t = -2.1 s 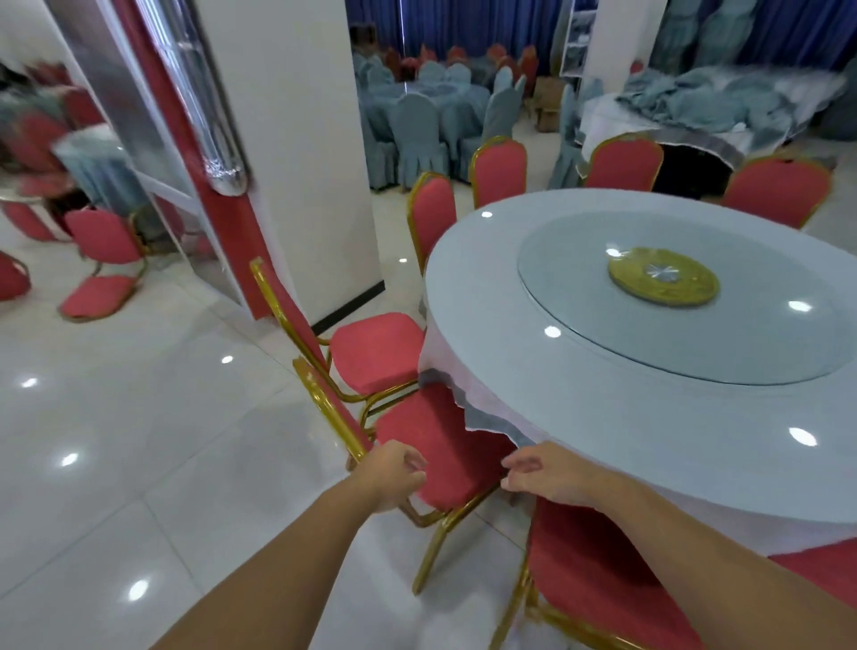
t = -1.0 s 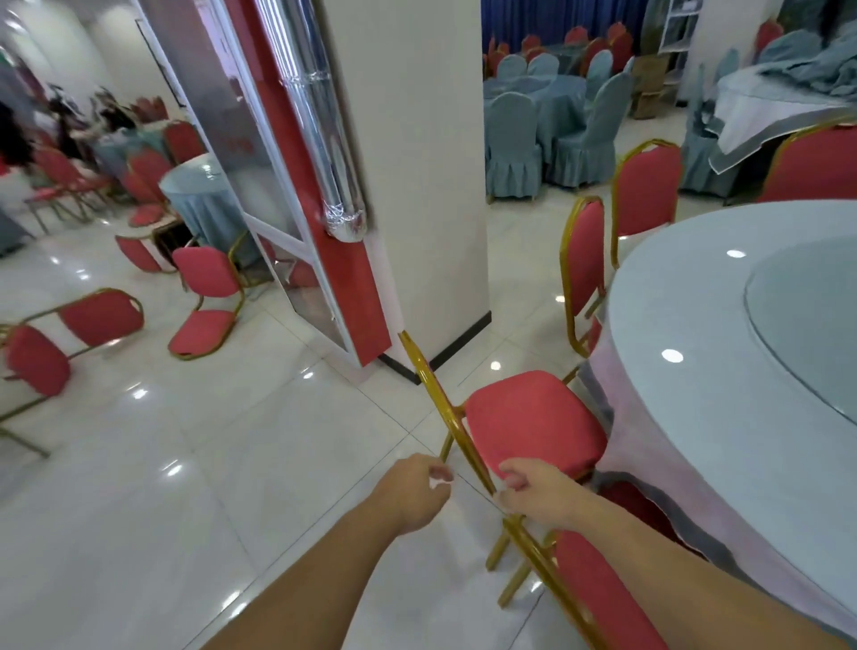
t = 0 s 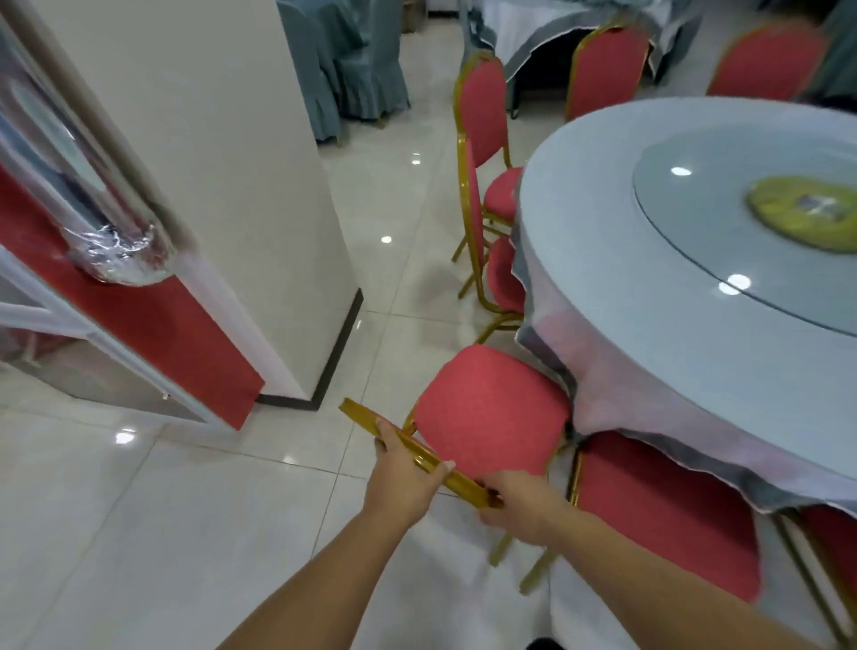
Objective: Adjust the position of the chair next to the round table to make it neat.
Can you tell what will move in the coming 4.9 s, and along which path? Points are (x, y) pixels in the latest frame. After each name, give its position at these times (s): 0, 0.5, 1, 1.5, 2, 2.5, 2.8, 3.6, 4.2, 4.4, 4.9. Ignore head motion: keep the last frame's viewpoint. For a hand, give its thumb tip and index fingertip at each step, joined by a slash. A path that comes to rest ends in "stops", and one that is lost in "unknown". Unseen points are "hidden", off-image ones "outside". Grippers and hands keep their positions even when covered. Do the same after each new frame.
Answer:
red padded chair with gold frame: (475, 426) (476, 396) stops
red padded chair with gold frame: (669, 516) (669, 516) (669, 516) (669, 516) (672, 545) (668, 542) (687, 546) (679, 546) stops
left hand: (457, 461)/(379, 411) (428, 380)/(373, 336) (487, 395)/(474, 342) (723, 642)/(713, 550) outside outside outside outside (587, 562)/(596, 527) (509, 503)/(513, 459) (428, 388)/(430, 378)
right hand: (477, 514)/(480, 506) (487, 457)/(487, 443) (563, 496)/(573, 471) outside/(830, 642) outside outside outside outside (696, 649)/(710, 596) (592, 568)/(598, 515) (484, 408)/(501, 370)

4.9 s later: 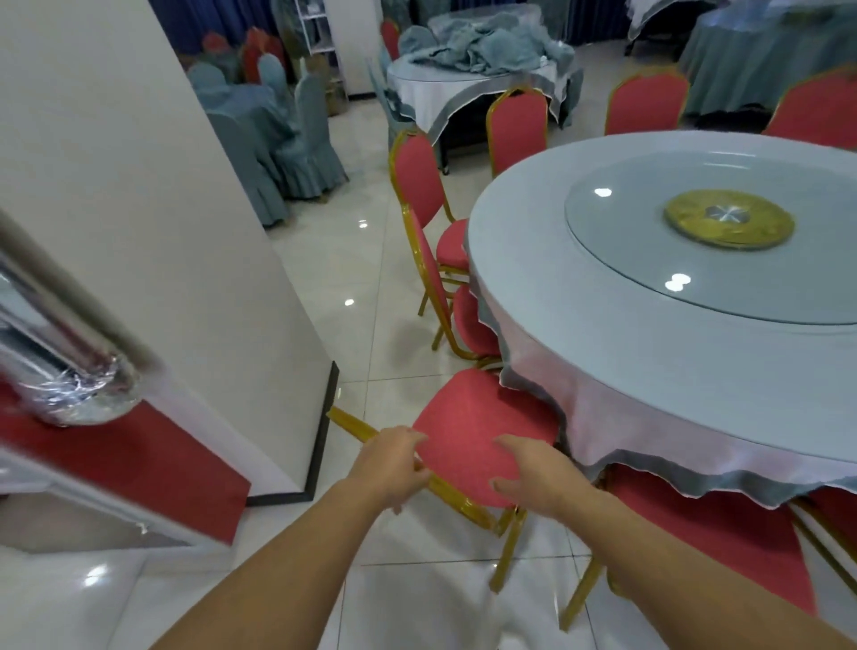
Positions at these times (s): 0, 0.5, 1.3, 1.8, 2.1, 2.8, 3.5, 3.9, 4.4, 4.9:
red padded chair with gold frame: (469, 442) (469, 442) (468, 456) (481, 468) (482, 463) (507, 434) (508, 433) (505, 432) stops
red padded chair with gold frame: (462, 311) (462, 311) (462, 311) (462, 311) (462, 311) (462, 311) (462, 311) (462, 311) (462, 311) (457, 282)
left hand: (430, 471)/(430, 459) (415, 422)/(402, 411) (350, 452)/(360, 455) (351, 456)/(366, 451) (354, 427)/(370, 440) (393, 369)/(416, 379) (397, 368)/(414, 375) (394, 376)/(409, 374) (395, 267)/(405, 263) (406, 217)/(420, 207)
right hand: (489, 479)/(496, 433) (448, 433)/(460, 401) (395, 505)/(400, 488) (399, 513)/(398, 493) (402, 495)/(404, 472) (436, 431)/(434, 424) (435, 429)/(425, 419) (416, 417)/(429, 404) (429, 311)/(447, 311) (406, 249)/(425, 246)

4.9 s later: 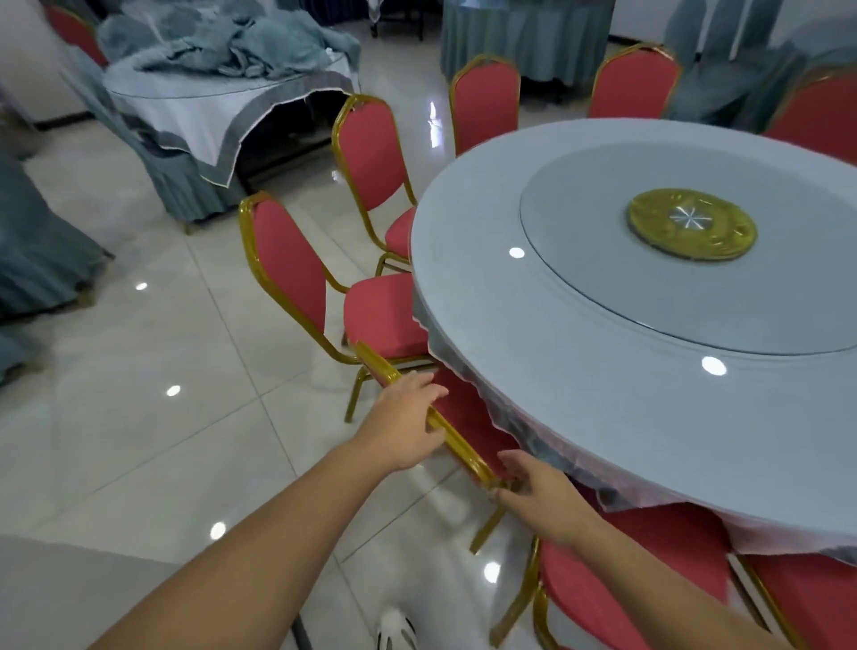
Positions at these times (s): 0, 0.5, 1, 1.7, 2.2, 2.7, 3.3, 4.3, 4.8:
red padded chair with gold frame: (462, 418) (461, 428) (458, 435) (458, 434) (441, 443) (437, 440) (436, 442) (409, 446) (412, 436)
left hand: (445, 426)/(446, 387) (412, 409)/(420, 399) (404, 371)/(403, 378) (363, 374)/(396, 381) (325, 383)/(349, 401) (314, 397)/(357, 401) (297, 397)/(319, 410) (243, 404)/(293, 409) (257, 342)/(281, 343)
right hand: (493, 500)/(497, 458) (429, 442)/(438, 431) (400, 374)/(396, 380) (412, 374)/(403, 393) (340, 430)/(360, 425) (319, 394)/(352, 415) (330, 438)/(341, 432) (233, 429)/(275, 425) (278, 343)/(312, 359)

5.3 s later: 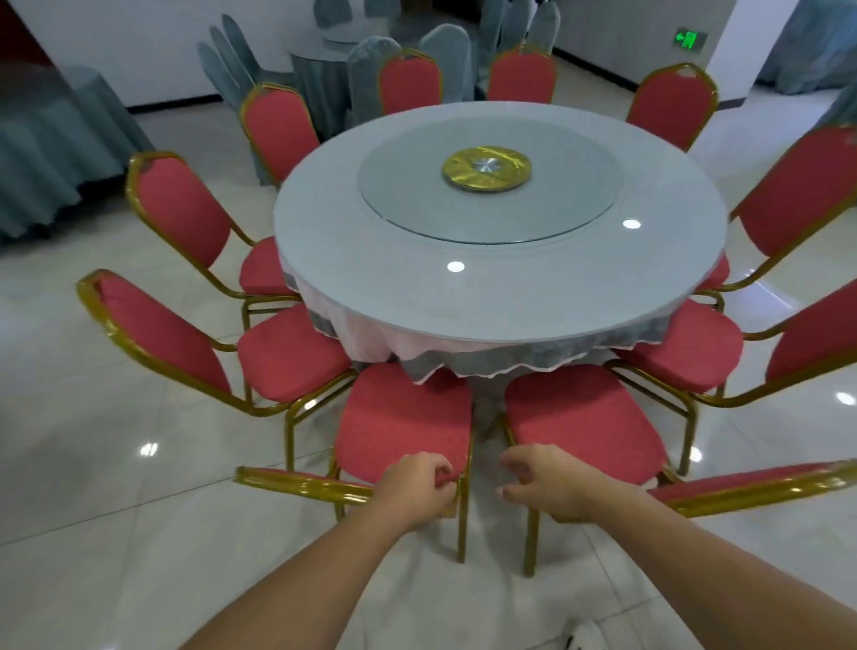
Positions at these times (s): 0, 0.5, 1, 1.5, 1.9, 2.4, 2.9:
red padded chair with gold frame: (399, 432) (396, 436) (398, 436) (402, 423) (396, 413) (385, 413) (368, 396)
left hand: (454, 483)/(453, 470) (305, 515)/(310, 487) (328, 487)/(325, 484) (337, 465)/(329, 459) (333, 451)/(327, 444) (292, 442)/(310, 428) (285, 405)/(286, 412)
right hand: (501, 491)/(502, 459) (381, 524)/(389, 499) (420, 513)/(416, 508) (417, 489)/(416, 484) (411, 477)/(410, 470) (427, 470)/(410, 462) (405, 400)/(403, 390)

